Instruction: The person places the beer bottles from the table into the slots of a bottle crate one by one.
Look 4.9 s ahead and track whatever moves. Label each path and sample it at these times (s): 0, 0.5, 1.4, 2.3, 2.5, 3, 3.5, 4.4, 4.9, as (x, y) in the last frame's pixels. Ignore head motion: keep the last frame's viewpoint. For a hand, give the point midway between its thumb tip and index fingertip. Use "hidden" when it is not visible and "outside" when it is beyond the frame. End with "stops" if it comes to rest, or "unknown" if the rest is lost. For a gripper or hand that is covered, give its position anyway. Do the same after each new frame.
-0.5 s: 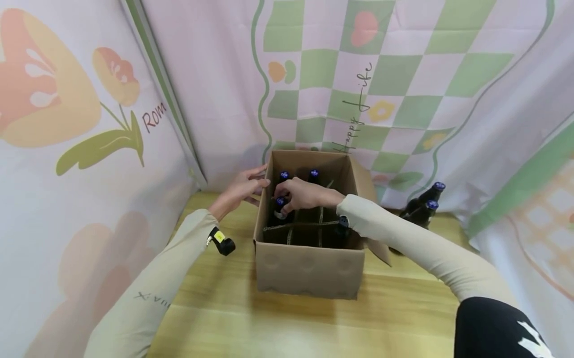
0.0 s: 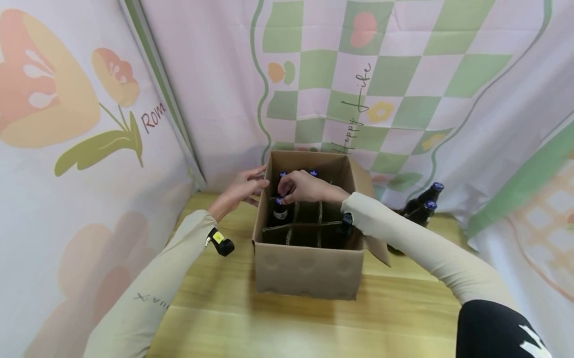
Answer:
right hand: (293, 198) (301, 191) (322, 178) (356, 170) (362, 169) (381, 171) (400, 180) (426, 201) (425, 200)

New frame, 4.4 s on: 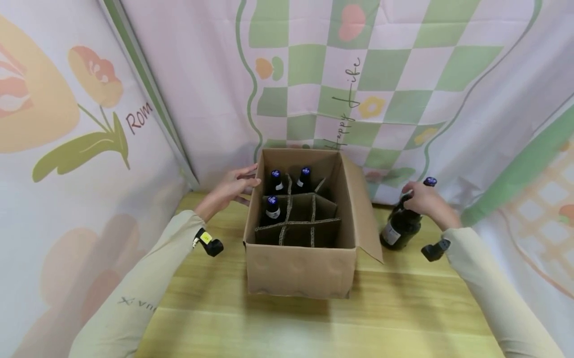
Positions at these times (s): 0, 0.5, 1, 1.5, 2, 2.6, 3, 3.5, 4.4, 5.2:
brown beer bottle with blue cap: (397, 226) (396, 222) (388, 213) (386, 207) (388, 206) (385, 208) (386, 212) (391, 213) (397, 204) (403, 189)
right hand: (420, 197) (419, 196) (409, 189) (404, 188) (403, 188) (404, 185) (413, 187) (417, 185) (429, 165) (440, 146)

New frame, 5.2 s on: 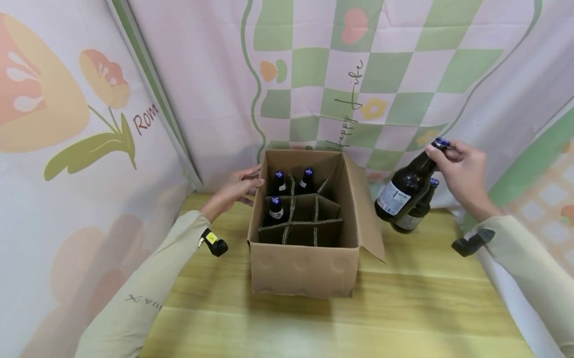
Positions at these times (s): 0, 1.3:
brown beer bottle with blue cap: (406, 185) (386, 156)
right hand: (442, 147) (435, 107)

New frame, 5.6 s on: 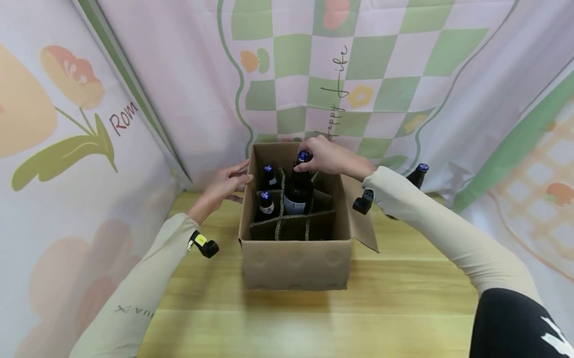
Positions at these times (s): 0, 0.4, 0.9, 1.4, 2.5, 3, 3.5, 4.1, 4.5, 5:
brown beer bottle with blue cap: (299, 188) (297, 196) (297, 202) stops
right hand: (310, 167) (305, 186) (305, 181) (308, 179) (348, 161) (367, 161) (378, 160) (406, 153) (415, 154) (425, 161)

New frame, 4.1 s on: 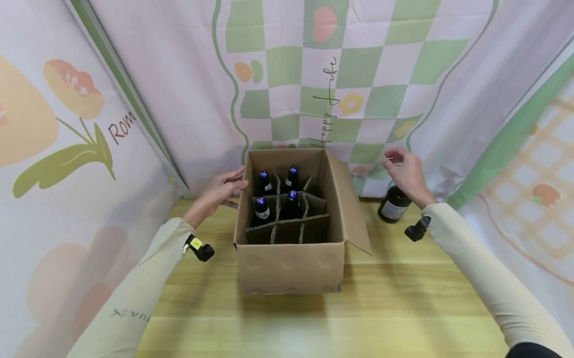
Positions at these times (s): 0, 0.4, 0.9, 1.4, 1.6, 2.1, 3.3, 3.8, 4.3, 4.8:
brown beer bottle with blue cap: (396, 201) (396, 201) (396, 201) (395, 196) (394, 194) (395, 195) (383, 207) (383, 208) (385, 201) (379, 195)
right hand: (396, 157) (405, 159) (415, 165) (419, 169) (416, 170) (414, 172) (404, 178) (403, 180) (404, 172) (404, 163)

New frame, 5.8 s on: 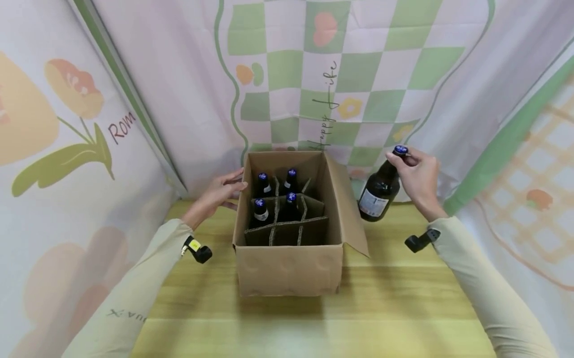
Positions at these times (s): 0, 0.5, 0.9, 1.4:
brown beer bottle with blue cap: (380, 187) (380, 182) (378, 171) (365, 159)
right hand: (402, 152) (405, 144) (405, 131) (390, 112)

